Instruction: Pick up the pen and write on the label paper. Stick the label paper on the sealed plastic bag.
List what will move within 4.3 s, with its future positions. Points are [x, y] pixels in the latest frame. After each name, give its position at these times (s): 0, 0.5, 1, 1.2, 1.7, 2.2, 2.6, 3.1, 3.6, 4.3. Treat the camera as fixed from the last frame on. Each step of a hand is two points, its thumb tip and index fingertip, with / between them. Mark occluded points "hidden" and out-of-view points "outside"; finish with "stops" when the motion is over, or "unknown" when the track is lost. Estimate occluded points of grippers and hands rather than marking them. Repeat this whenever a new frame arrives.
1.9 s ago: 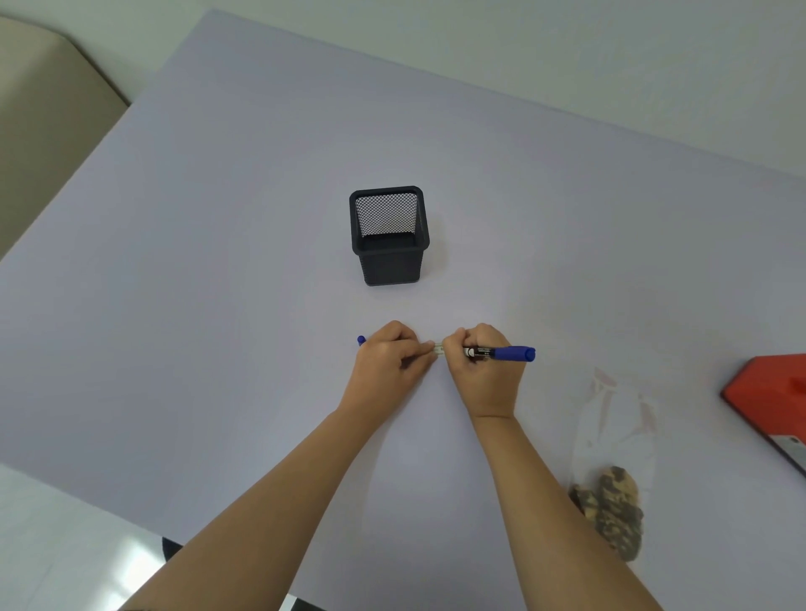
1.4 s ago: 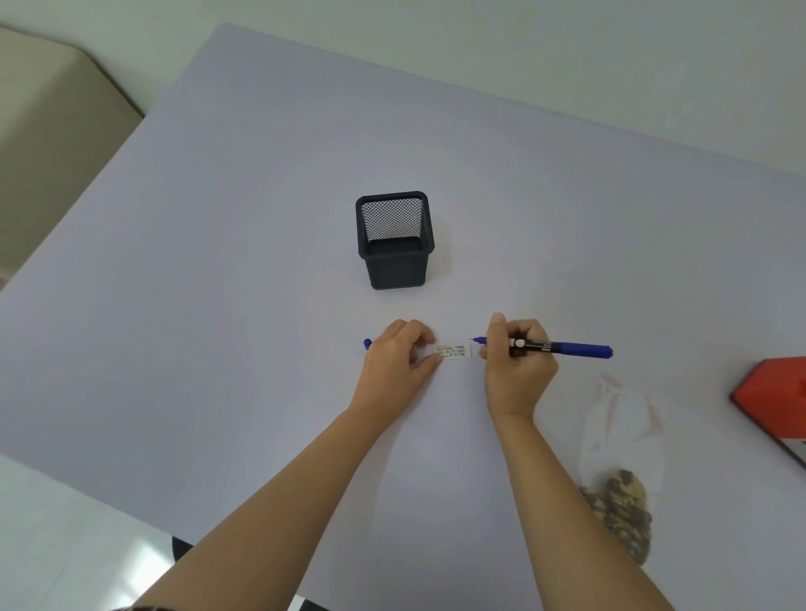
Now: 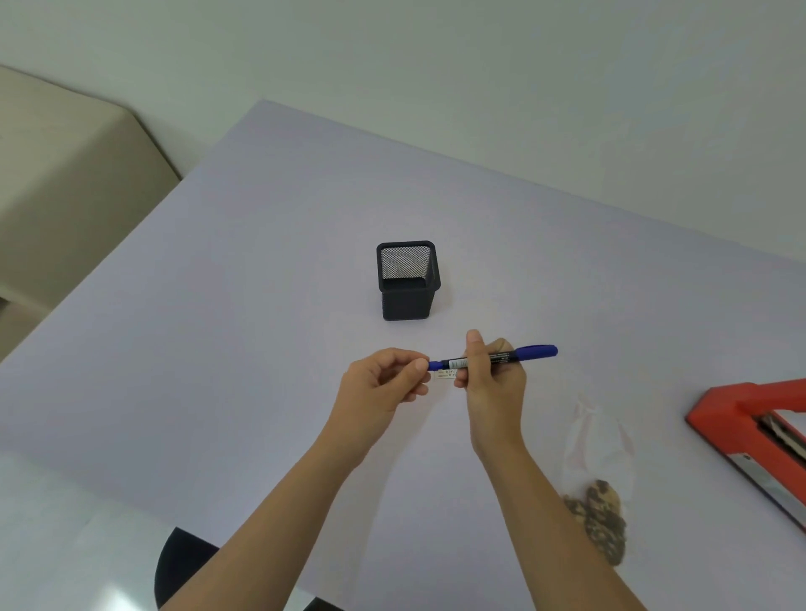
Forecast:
blue marker pen: [494, 358] [480, 356] [446, 254] [411, 287] [415, 270] stops
small blue pen cap: [432, 365] [423, 360] [409, 277] hidden hidden hidden hidden hidden hidden hidden
small white label: [445, 374] [445, 374] [445, 374] [445, 374] [445, 374] [452, 374] [451, 374] [456, 366] [455, 344] [458, 357]
left hand: [419, 360]/[429, 360] [411, 351]/[420, 353] [378, 272]/[372, 257] [382, 278]/[380, 262] [403, 331]/[404, 321] [437, 378]/[435, 367] [435, 373]/[428, 374] [445, 371]/[438, 371] [436, 345]/[437, 337] [435, 346]/[435, 345]
right hand: [475, 333]/[477, 360] [456, 326]/[456, 351] [467, 221]/[467, 226] [422, 251]/[424, 258] [483, 326]/[475, 310] [461, 381]/[460, 371] [464, 379]/[461, 368] [460, 369]/[459, 361] [464, 346]/[461, 343] [452, 358]/[440, 342]

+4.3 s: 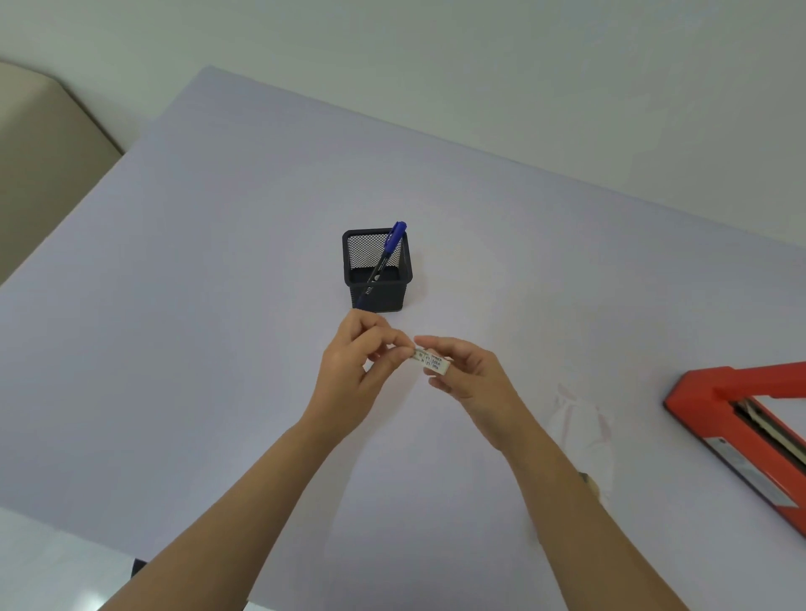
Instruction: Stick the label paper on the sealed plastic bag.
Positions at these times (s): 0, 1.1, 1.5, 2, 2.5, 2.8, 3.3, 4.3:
small white label: [429, 360] [375, 366] [497, 387] [614, 446] [594, 441] [589, 441] stops
left hand: [405, 347]/[406, 345] [353, 361]/[359, 360] [470, 379]/[475, 382] [587, 429]/[590, 432] [572, 424]/[573, 426] [566, 428]/[566, 431] [561, 433]/[559, 430] [562, 452]/[563, 433]
right hand: [424, 359]/[411, 342] [415, 366]/[416, 364] [531, 379]/[515, 386] [619, 446]/[620, 448] [602, 440]/[600, 442] [595, 437]/[590, 436] [596, 441]/[597, 440] [609, 461]/[591, 435]

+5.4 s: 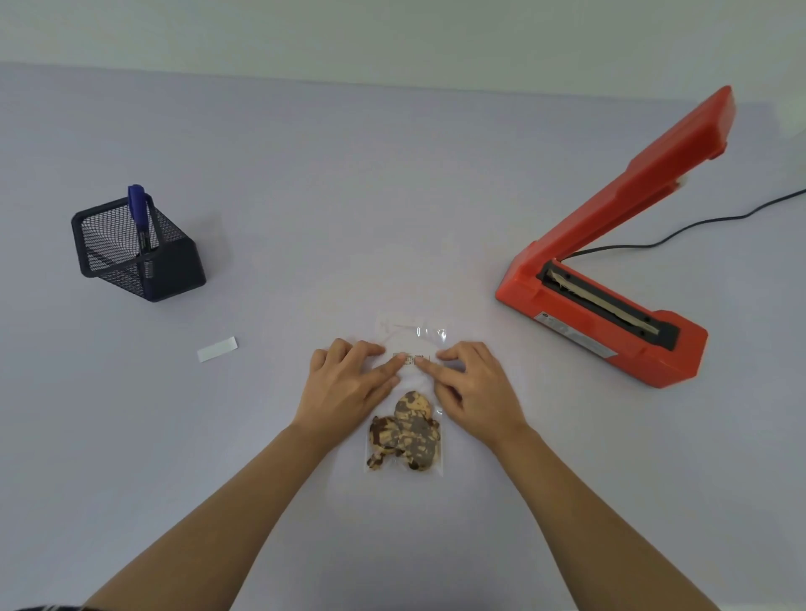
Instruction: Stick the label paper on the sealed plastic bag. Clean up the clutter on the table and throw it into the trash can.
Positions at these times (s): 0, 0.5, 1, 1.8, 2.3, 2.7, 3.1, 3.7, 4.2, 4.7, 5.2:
blue marker pen: [144, 232] [144, 232] [144, 232] [144, 232] [144, 232] [144, 232] [144, 232] [168, 205] [280, 44] [301, 54] [293, 63]
small white label: [412, 360] [413, 359] [409, 358] [374, 210] [365, 106] [371, 100] [370, 109] stops
clear plastic bag with camouflage toy: [407, 411] [407, 411] [407, 411] [367, 260] [367, 146] [374, 142] [364, 142] stops
black mesh pen holder: [139, 248] [139, 248] [139, 248] [139, 248] [139, 248] [139, 248] [139, 248] [171, 222] [282, 73] [303, 80] [293, 66]
left hand: [392, 375]/[396, 351] [393, 374]/[398, 350] [395, 357]/[379, 321] [340, 244]/[333, 238] [338, 136]/[331, 140] [344, 124]/[336, 127] [312, 118]/[297, 110] [200, 230]/[121, 179] [301, 78]/[252, 10] [317, 83]/[278, 21] [292, 64]/[251, 5]
right hand: [440, 373]/[421, 350] [440, 372]/[423, 344] [436, 362]/[428, 339] [368, 289]/[403, 245] [364, 162]/[396, 135] [369, 148]/[398, 124] [358, 159]/[376, 131] [327, 226]/[341, 206] [330, 229]/[341, 200] stops

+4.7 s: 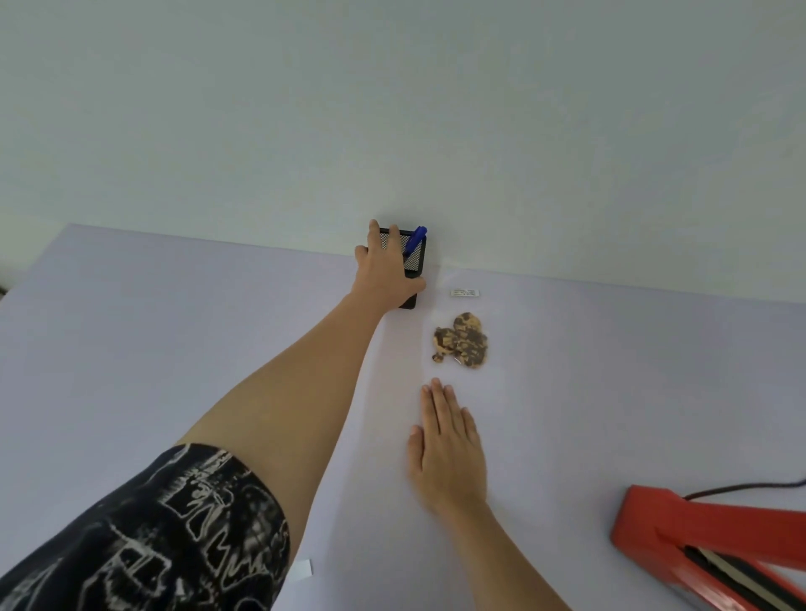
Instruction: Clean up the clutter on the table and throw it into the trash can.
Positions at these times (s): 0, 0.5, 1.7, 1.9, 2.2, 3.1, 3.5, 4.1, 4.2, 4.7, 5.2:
white label backing strip: [300, 569] [300, 569] [290, 568] [294, 562] [296, 559] outside outside outside outside outside outside
left hand: [422, 280]/[392, 227] [410, 283]/[380, 230] [274, 593]/[276, 583] [269, 605]/[274, 592] [262, 610]/[274, 593] outside outside outside outside outside outside
right hand: [421, 427]/[432, 390] [420, 425]/[431, 385] [354, 558]/[373, 508] [354, 558]/[373, 506] [353, 558]/[374, 506] outside outside outside outside outside outside

